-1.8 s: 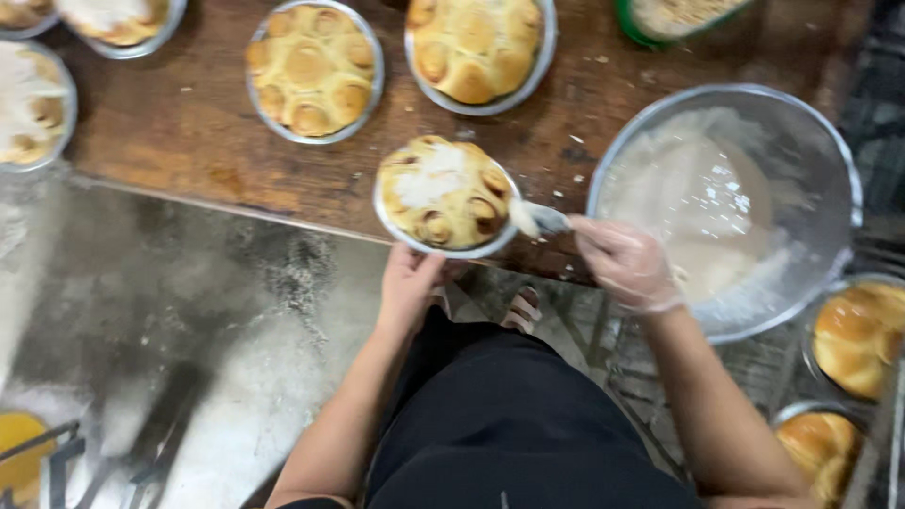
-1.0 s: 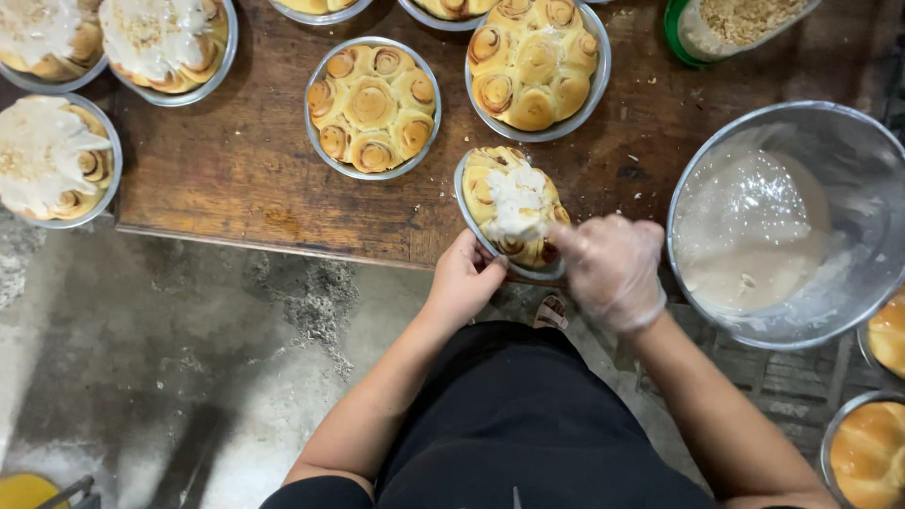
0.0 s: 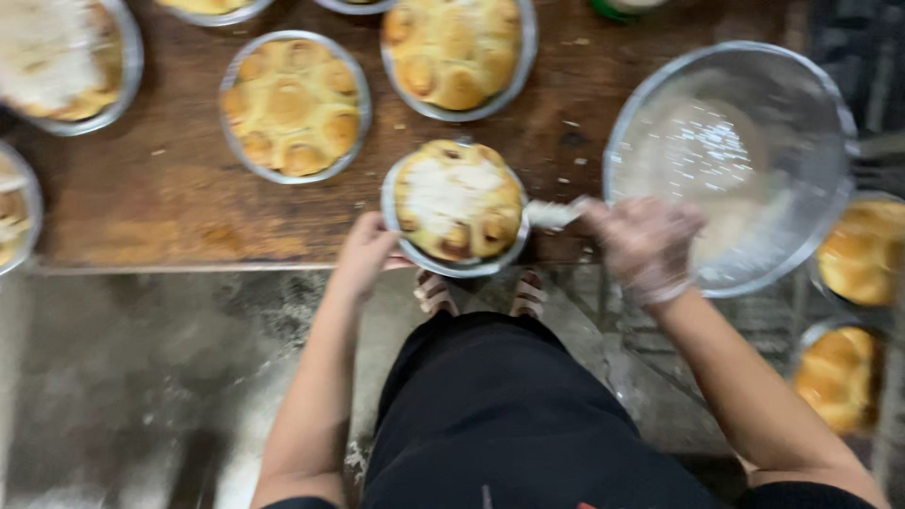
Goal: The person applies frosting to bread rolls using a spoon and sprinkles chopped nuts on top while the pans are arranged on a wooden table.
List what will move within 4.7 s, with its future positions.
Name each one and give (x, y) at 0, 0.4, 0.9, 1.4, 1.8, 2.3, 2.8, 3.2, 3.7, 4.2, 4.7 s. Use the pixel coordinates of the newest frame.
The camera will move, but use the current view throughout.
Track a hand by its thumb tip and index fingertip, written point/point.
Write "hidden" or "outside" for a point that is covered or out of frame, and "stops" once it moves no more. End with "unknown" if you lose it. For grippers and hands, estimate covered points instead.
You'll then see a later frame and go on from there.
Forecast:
round metal pan of frosted rolls: (455, 206) (440, 192) (480, 200) (473, 203) (471, 203) (487, 210) (478, 197) (500, 205) stops
metal spoon: (557, 213) (650, 237) (542, 187) (504, 202) (502, 206) (642, 186) (655, 244) (536, 196) (525, 200) (526, 220) (540, 201)
left hand: (401, 230)/(401, 221) (422, 262)/(421, 253) (486, 253)/(479, 250) (488, 254)/(478, 253) (483, 248)/(477, 248) (442, 243)/(441, 238) (449, 255)/(448, 255) (497, 251)/(492, 250) (495, 252)/(484, 254) (494, 242)/(481, 247) (483, 239)/(478, 238)
right hand: (606, 226)/(587, 211) (691, 251)/(676, 242) (580, 215)/(568, 199) (530, 223)/(514, 210) (544, 220)/(523, 211) (683, 208)/(668, 199) (688, 256)/(669, 244) (576, 217)/(557, 207) (570, 210)/(549, 199) (562, 229)/(544, 214) (589, 205)/(560, 203)

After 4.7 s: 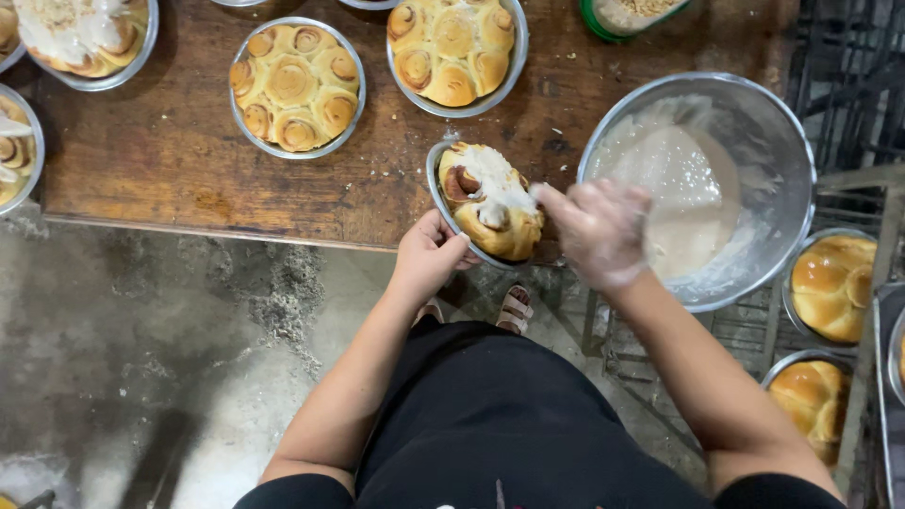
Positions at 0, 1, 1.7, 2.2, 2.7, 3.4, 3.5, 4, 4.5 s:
round metal pan of frosted rolls: (485, 204) (463, 195) (470, 200) (471, 200) (466, 203) (441, 198) (441, 196) (461, 197) (462, 199)
metal spoon: (520, 199) (559, 218) (494, 197) (502, 222) (501, 204) (599, 242) (593, 232) (499, 205) (485, 212)
left hand: (465, 234)/(461, 232) (449, 246)/(446, 239) (465, 243)/(461, 237) (473, 242)/(469, 237) (445, 244)/(444, 233) (423, 261)/(425, 248) (429, 257)/(430, 244) (461, 248)/(452, 247) (466, 251)/(455, 252)
right hand: (566, 206)/(539, 203) (596, 237)/(583, 226) (535, 209)/(517, 199) (533, 240)/(517, 223) (543, 210)/(525, 199) (622, 260)/(614, 247) (611, 254)/(602, 240) (536, 212)/(517, 205) (525, 224)/(503, 214)

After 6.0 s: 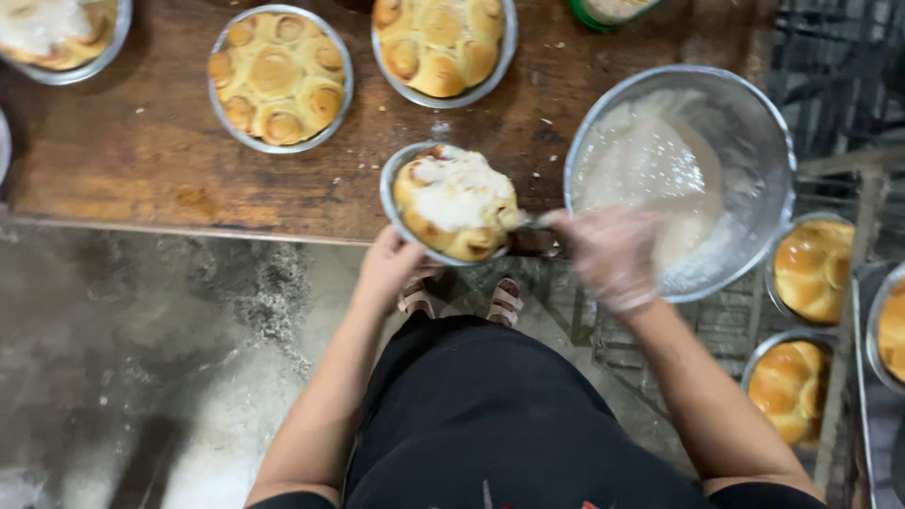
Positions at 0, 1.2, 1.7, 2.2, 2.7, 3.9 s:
metal spoon: (526, 221) (484, 217) (482, 230) (492, 225) (490, 227) (468, 206)
left hand: (424, 241)/(425, 231) (445, 242)/(440, 232) (449, 239)/(443, 232) (441, 233)/(434, 229) (441, 231)/(434, 223) (436, 244)/(435, 234)
right hand: (587, 222)/(564, 218) (525, 224)/(508, 211) (509, 232)/(503, 225) (530, 240)/(511, 229) (524, 237)/(507, 225) (498, 216)/(485, 200)

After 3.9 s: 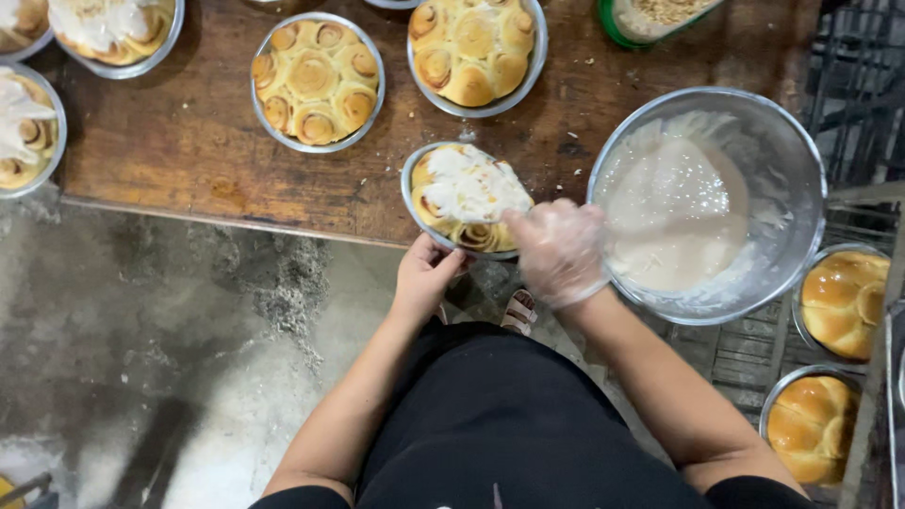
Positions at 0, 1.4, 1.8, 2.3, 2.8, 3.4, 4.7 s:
metal spoon: (495, 213) (499, 235) (633, 230) (550, 225) (479, 231) (476, 180) (550, 176)
left hand: (460, 250)/(459, 240) (453, 241)/(451, 237) (405, 241)/(405, 231) (434, 259)/(430, 254) (462, 253)/(454, 248) (470, 254)/(460, 252) (405, 242)/(402, 234)
right hand: (525, 225)/(512, 209) (532, 257)/(516, 241) (661, 248)/(645, 241) (579, 246)/(572, 232) (505, 239)/(494, 225) (511, 197)/(492, 185) (583, 190)/(575, 183)

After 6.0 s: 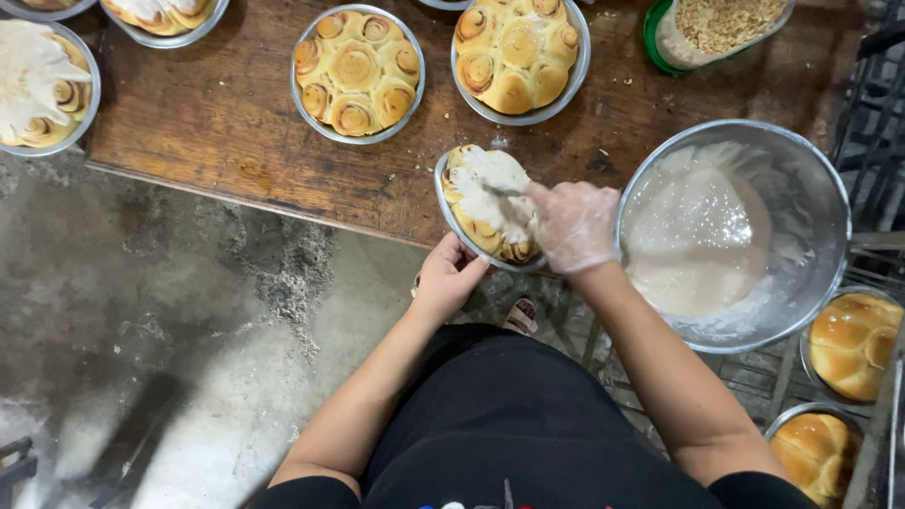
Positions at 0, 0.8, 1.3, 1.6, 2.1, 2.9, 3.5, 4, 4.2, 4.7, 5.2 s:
round metal pan of frosted rolls: (491, 208) (492, 203) (486, 205) (466, 198) (482, 205) (494, 195) (470, 206) (475, 201) (494, 204) stops
metal spoon: (505, 191) (531, 218) (610, 213) (644, 259) (531, 213) (515, 213) (653, 242) (617, 245) (536, 203) (527, 209) (521, 202)
left hand: (485, 255)/(483, 247) (485, 246)/(483, 238) (447, 234)/(451, 223) (411, 238)/(411, 229) (467, 256)/(463, 245) (497, 236)/(494, 228) (413, 228)/(416, 221) (444, 250)/(445, 242) (476, 247)/(475, 237) (483, 237)/(480, 232) (488, 243)/(484, 241)
right hand: (533, 208)/(531, 197) (565, 224)/(548, 217) (656, 238)/(633, 228) (685, 282)/(663, 267) (576, 233)/(562, 224) (544, 227)/(532, 211) (684, 261)/(666, 251) (636, 272)/(626, 258) (579, 225)/(563, 211) (564, 228)/(540, 215) (571, 212)/(558, 204)

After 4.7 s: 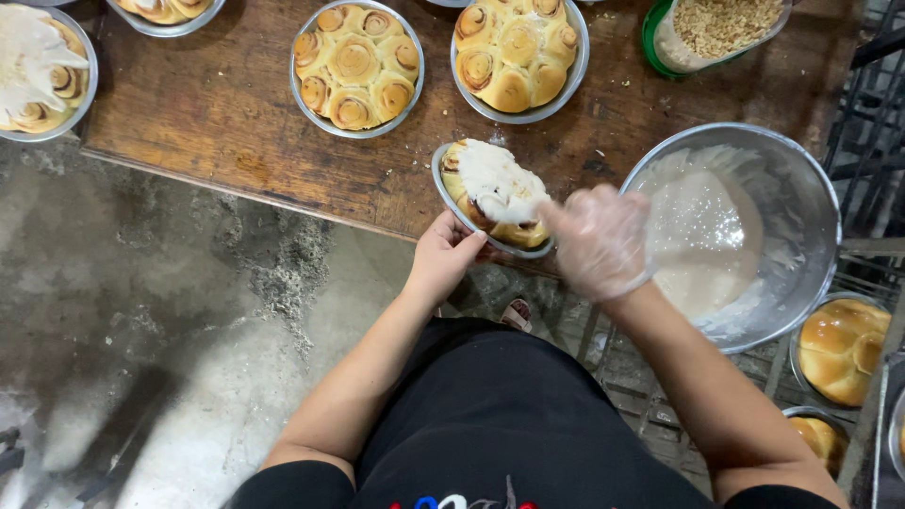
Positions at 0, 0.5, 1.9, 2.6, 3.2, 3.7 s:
round metal pan of frosted rolls: (493, 198) (496, 200) (469, 200) (486, 206) (488, 203) (480, 206)
metal spoon: (526, 204) (521, 196) (516, 188) (514, 218) (521, 231) (507, 246)
left hand: (481, 232)/(478, 227) (486, 238)/(482, 236) (446, 254)/(447, 242) (486, 249)/(483, 241) (491, 244)/(484, 244) (462, 247)/(459, 241)
right hand: (562, 223)/(538, 210) (569, 208)/(557, 200) (552, 217)/(535, 202) (551, 243)/(540, 222) (550, 249)/(533, 234) (553, 254)/(537, 248)

